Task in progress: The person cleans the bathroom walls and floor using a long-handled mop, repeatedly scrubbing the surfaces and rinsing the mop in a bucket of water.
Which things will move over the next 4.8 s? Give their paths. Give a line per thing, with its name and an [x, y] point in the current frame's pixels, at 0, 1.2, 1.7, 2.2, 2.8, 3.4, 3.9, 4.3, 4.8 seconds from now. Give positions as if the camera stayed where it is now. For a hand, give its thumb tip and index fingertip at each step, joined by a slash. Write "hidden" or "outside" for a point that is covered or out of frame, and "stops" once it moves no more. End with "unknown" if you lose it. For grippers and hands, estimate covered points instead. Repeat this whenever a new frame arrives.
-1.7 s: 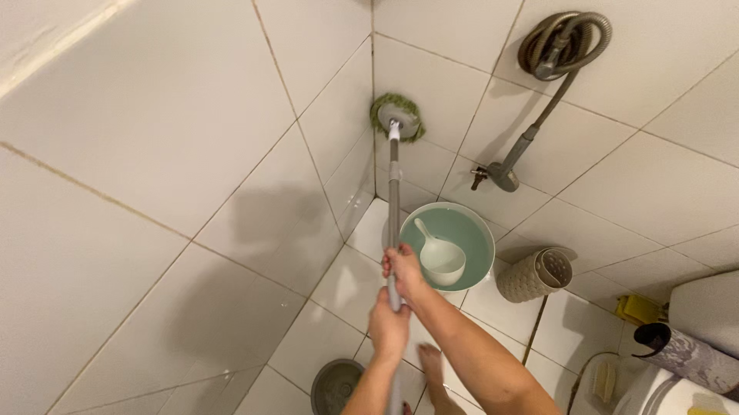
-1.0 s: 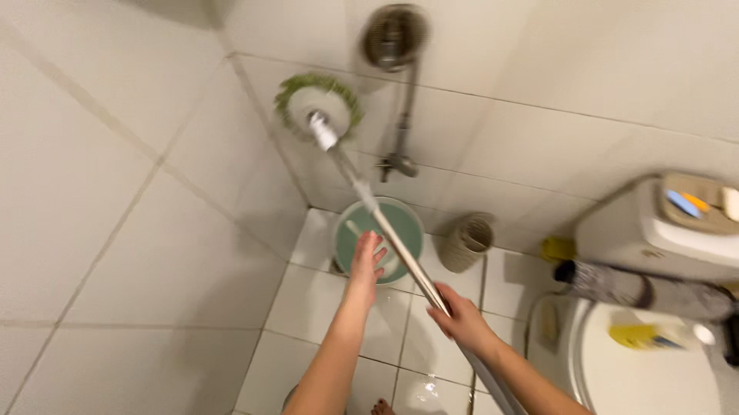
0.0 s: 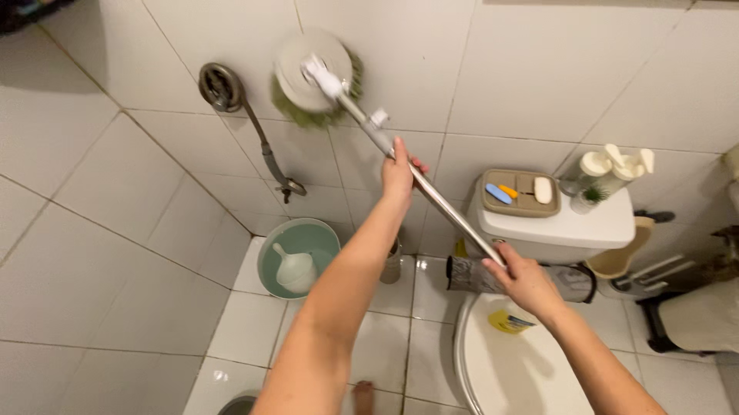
long-handled spin mop with green head: [418, 179] [425, 182] [597, 223] outside [533, 206] [392, 256] [425, 272] [438, 260] [436, 235]
left hand: [394, 139]/[405, 156] [375, 136]/[398, 152] [560, 167]/[568, 180] outside/[731, 210] [476, 166]/[500, 180] [388, 239]/[370, 246] [444, 292]/[435, 292] [435, 249]/[423, 249] [450, 249]/[440, 246]
right hand: [478, 268]/[482, 250] [495, 247]/[508, 231] [691, 329]/[721, 321] outside [605, 265]/[622, 248] [427, 299]/[425, 273] [464, 372]/[471, 340] [482, 313]/[481, 291] [455, 332]/[467, 310]

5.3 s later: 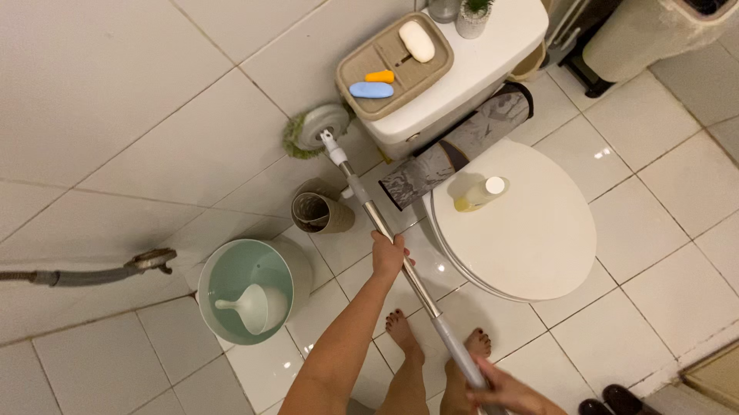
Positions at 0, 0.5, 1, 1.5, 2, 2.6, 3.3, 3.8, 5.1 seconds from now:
long-handled spin mop with green head: [387, 236] [390, 256] [377, 238] [411, 248] [444, 253] [487, 354] outside outside outside
left hand: [401, 236]/[389, 235] [389, 231]/[373, 234] [380, 279]/[393, 291] [416, 286]/[422, 278] [452, 307]/[455, 294] outside/[480, 392] outside outside [372, 394]/[370, 405]
right hand: [465, 390]/[462, 350] [445, 384]/[446, 339] [379, 282]/[394, 262] [420, 294]/[424, 276] [460, 284]/[466, 258] [513, 354]/[518, 356] outside outside outside

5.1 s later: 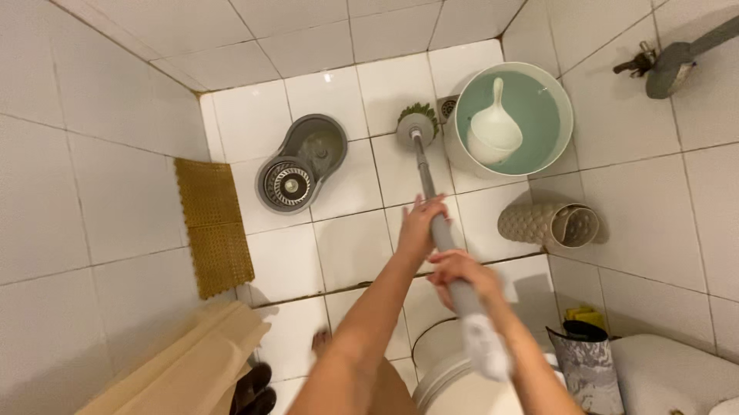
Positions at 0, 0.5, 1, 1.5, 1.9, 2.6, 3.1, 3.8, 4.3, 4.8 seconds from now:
long-handled spin mop with green head: [432, 202] [378, 238] [425, 198] [407, 239] [415, 209] [428, 264] [515, 256] [471, 285] [371, 298] [211, 320]
left hand: [451, 219]/[444, 214] [396, 241]/[391, 239] [438, 231]/[438, 220] [425, 250]/[421, 266] [392, 250]/[391, 215] [399, 253]/[405, 256] [493, 268]/[498, 255] [473, 289]/[473, 276] [379, 308]/[380, 296] [226, 316]/[226, 309]
right hand: [442, 281]/[444, 279] [415, 299]/[416, 286] [421, 292]/[423, 285] [434, 319]/[426, 320] [408, 286]/[405, 278] [422, 345]/[428, 331] [474, 328]/[484, 325] [411, 310]/[419, 290] [312, 331]/[309, 302] [104, 373]/[105, 350]

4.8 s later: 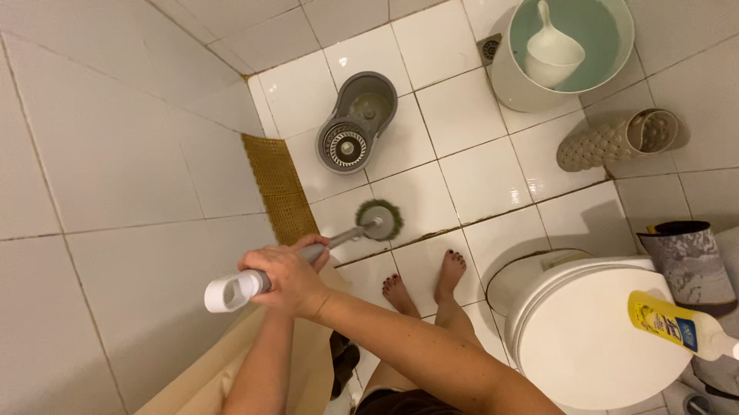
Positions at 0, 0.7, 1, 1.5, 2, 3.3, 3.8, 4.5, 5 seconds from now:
long-handled spin mop with green head: [323, 246] [285, 203] [300, 184] [319, 154] [308, 113] [302, 92] [353, 56] [463, 40] [478, 94]
left hand: [331, 247]/[329, 241] [300, 203]/[294, 201] [288, 187]/[307, 198] [326, 153]/[331, 159] [322, 120]/[324, 128] [320, 110]/[318, 122] [367, 70]/[371, 80] [467, 55]/[464, 60] [484, 114]/[468, 117]
right hand: [247, 290]/[246, 267] [265, 282]/[255, 266] [298, 259]/[290, 248] [342, 153]/[331, 165] [340, 155]/[337, 130] [321, 107]/[314, 89] [372, 56]/[375, 53] [483, 78]/[489, 57] [507, 135]/[506, 119]

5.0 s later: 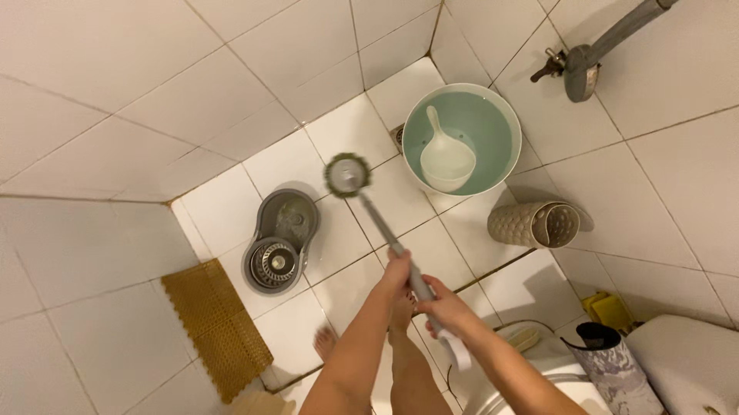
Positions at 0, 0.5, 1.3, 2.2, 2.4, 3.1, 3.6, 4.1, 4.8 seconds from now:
long-handled spin mop with green head: [391, 242] [381, 306] [298, 312] [380, 311] [383, 311] [352, 395] [454, 375] [390, 292] [389, 306]
grey spin-mop bucket with wringer: [281, 241] [281, 241] [226, 207] [233, 197] stops
left hand: [405, 250]/[393, 247] [393, 305]/[397, 308] [320, 311]/[318, 305] [396, 320]/[388, 313] [394, 315]/[382, 310] [392, 389]/[378, 387] [486, 365]/[491, 365] [379, 324]/[371, 315] [411, 306]/[408, 304]
right hand: [415, 308]/[417, 277] [413, 379]/[405, 338] [315, 376]/[316, 336] [409, 380]/[410, 334] [397, 380]/[399, 333] outside outside/[498, 409] [412, 344]/[412, 306] [434, 361]/[416, 324]

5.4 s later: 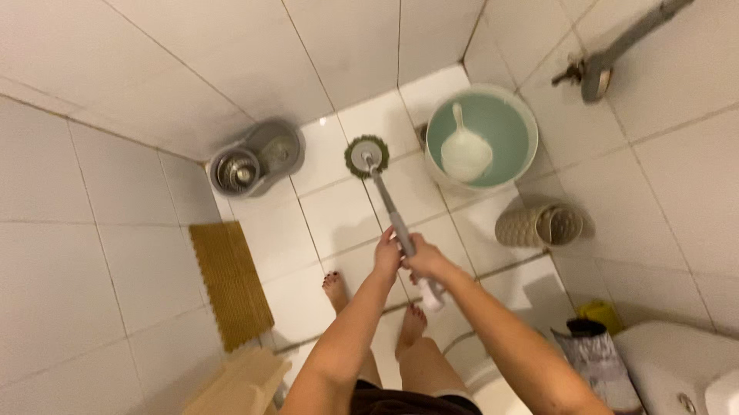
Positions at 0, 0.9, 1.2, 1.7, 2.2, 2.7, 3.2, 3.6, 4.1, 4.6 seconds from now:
long-handled spin mop with green head: [395, 219] [161, 62] [206, 96] [179, 80] [191, 75] [243, 120] hidden hidden hidden [206, 111]
left hand: [397, 240]/[393, 225] [208, 87]/[196, 64] [234, 110]/[231, 97] [223, 101]/[222, 105] [214, 84]/[210, 84] [257, 123]/[252, 120] [158, 34]/[166, 37] [220, 92]/[221, 90] [198, 48]/[190, 51] [231, 120]/[227, 114]
right hand: [408, 263]/[410, 239] outside/[98, 37] [180, 47]/[173, 81] [148, 69]/[107, 19] [151, 59]/[151, 47] [219, 120]/[225, 108] [103, 18]/[115, 32] [178, 77]/[183, 90] [136, 18]/[127, 28] [200, 124]/[198, 128]

